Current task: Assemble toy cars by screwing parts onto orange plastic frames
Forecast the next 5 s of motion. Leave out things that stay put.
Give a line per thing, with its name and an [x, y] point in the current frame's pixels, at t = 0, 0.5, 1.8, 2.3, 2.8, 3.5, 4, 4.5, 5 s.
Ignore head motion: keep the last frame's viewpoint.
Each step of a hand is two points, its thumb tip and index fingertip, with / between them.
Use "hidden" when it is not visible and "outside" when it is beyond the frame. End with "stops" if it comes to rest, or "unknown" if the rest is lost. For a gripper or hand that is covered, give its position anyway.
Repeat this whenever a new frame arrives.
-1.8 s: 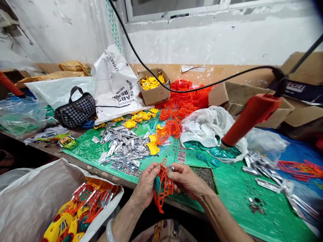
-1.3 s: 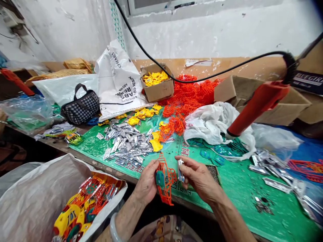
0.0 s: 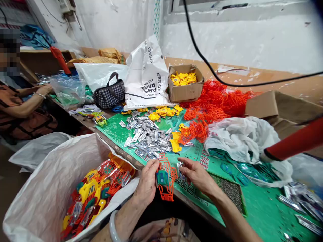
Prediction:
orange toy car frame with teal canopy: [166, 179] [154, 178] [154, 175] [167, 180] [172, 184] [162, 183] [162, 182] [161, 181] [159, 185]
silver plastic trim piece: hidden hidden [168, 154] [182, 169] [183, 178] [179, 173] [176, 173] stops
left hand: [162, 161]/[162, 163] [150, 160]/[149, 163] [148, 155]/[150, 158] [164, 158]/[165, 159] [168, 163]/[168, 164] [154, 162]/[159, 161] [153, 161]/[158, 159] [154, 161]/[158, 162] [154, 162]/[155, 168]
right hand: [179, 167]/[174, 160] [171, 156]/[169, 156] [165, 157]/[168, 158] [180, 175]/[176, 163] [182, 186]/[176, 170] [177, 177]/[174, 168] [174, 178]/[172, 174] [174, 178]/[173, 175] [178, 170]/[175, 165]

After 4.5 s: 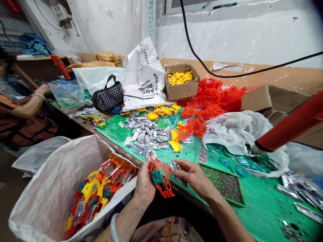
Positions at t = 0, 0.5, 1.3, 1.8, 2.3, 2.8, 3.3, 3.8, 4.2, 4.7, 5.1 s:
orange toy car frame with teal canopy: [160, 176] [158, 180] [153, 171] [163, 169] [184, 173] [200, 174] [209, 180] [211, 183] [211, 185] [209, 185] [212, 187]
silver plastic trim piece: hidden hidden [168, 153] [171, 165] [185, 169] [197, 178] [210, 192] hidden hidden hidden [212, 206]
left hand: [153, 157]/[156, 158] [152, 158]/[154, 164] [146, 150]/[148, 158] unknown
right hand: [173, 172]/[171, 170] [177, 166]/[174, 161] [168, 154]/[167, 155] [174, 170]/[176, 159] [189, 178]/[186, 163] [202, 180]/[198, 174] [219, 197]/[216, 193] [223, 203]/[221, 197] [222, 205]/[219, 200] [224, 207]/[220, 201] [224, 210]/[223, 207]

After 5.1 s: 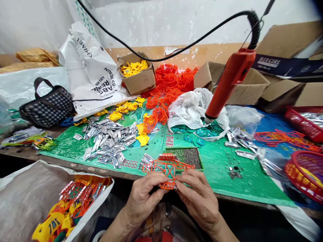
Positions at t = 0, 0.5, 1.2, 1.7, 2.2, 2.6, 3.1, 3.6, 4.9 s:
orange toy car frame with teal canopy: [168, 171] [169, 171] [168, 172] [175, 168] [174, 169] [172, 192] [170, 201] [159, 188] [159, 180]
silver plastic trim piece: [169, 188] hidden hidden hidden [174, 187] [174, 209] [173, 200] [159, 181] [158, 177]
red electric screwdriver: [229, 83] [229, 83] [229, 83] [229, 83] [229, 83] [229, 83] [229, 83] [225, 90] [198, 121]
left hand: [167, 188]/[171, 184] [167, 187]/[172, 186] [166, 187]/[172, 185] [164, 185]/[170, 182] [163, 185]/[171, 185] [170, 205]/[177, 214] [176, 208]/[178, 217] [162, 186]/[164, 184] [162, 180]/[164, 182]
right hand: [180, 187]/[175, 186] [179, 187]/[175, 185] [180, 187]/[174, 184] [184, 184]/[179, 179] [185, 184]/[178, 179] [178, 205]/[179, 208] [173, 203]/[174, 204] [228, 95]/[226, 82] [183, 133]/[189, 125]

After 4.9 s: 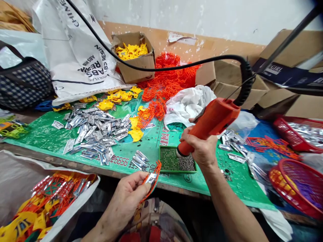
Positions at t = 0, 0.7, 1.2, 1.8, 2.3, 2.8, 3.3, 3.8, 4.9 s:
orange toy car frame with teal canopy: [151, 183] [153, 182] [154, 180] [153, 180] [150, 174] [148, 176] [151, 177] [154, 187] [149, 179]
red electric screwdriver: [208, 126] [224, 122] hidden hidden hidden hidden hidden hidden [222, 136]
left hand: [155, 183]/[157, 184] [159, 180]/[161, 181] [159, 182]/[160, 181] [158, 183]/[159, 182] [156, 181]/[159, 183] [153, 184]/[159, 187] [156, 185]/[160, 186] [161, 190]/[162, 188] [153, 176]/[152, 179]
right hand: [182, 134]/[189, 126] [190, 132]/[199, 127] [187, 154]/[199, 137] [172, 157]/[186, 122] [180, 159]/[185, 152] [178, 161]/[181, 160] [177, 160]/[179, 159] [173, 169]/[181, 152] [184, 141]/[190, 141]

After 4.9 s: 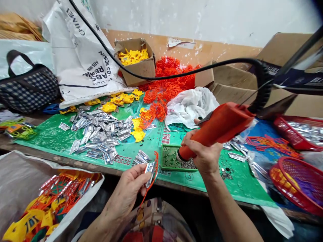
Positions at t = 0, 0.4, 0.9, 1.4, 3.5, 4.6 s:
orange toy car frame with teal canopy: [152, 176] [155, 175] [154, 174] [155, 174] hidden [124, 163]
red electric screwdriver: [216, 130] [213, 133] [210, 133] [221, 126] [221, 133] [228, 85]
left hand: [155, 173]/[155, 176] [161, 172]/[156, 176] [157, 169]/[155, 170] [159, 164]/[154, 168] unknown
right hand: [185, 139]/[190, 139] [183, 143]/[188, 144] [181, 143]/[187, 139] [187, 139]/[193, 138] [163, 155]/[173, 126] [147, 140]/[146, 141]

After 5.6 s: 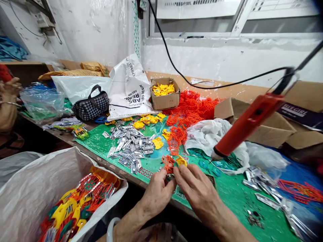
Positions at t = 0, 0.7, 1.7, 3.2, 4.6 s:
orange toy car frame with teal canopy: [169, 167] [174, 188] [183, 198] [185, 187] [189, 191]
yellow plastic car hood: [182, 161] [181, 188] [196, 195] [205, 200] [205, 200]
left hand: [179, 179]/[180, 178] [180, 206]/[183, 205] [185, 210]/[187, 182] [193, 213]/[208, 199] [191, 212]/[206, 203]
right hand: [181, 183]/[171, 172] [177, 197]/[182, 172] [190, 206]/[198, 186] [205, 220]/[209, 192] [198, 214]/[211, 188]

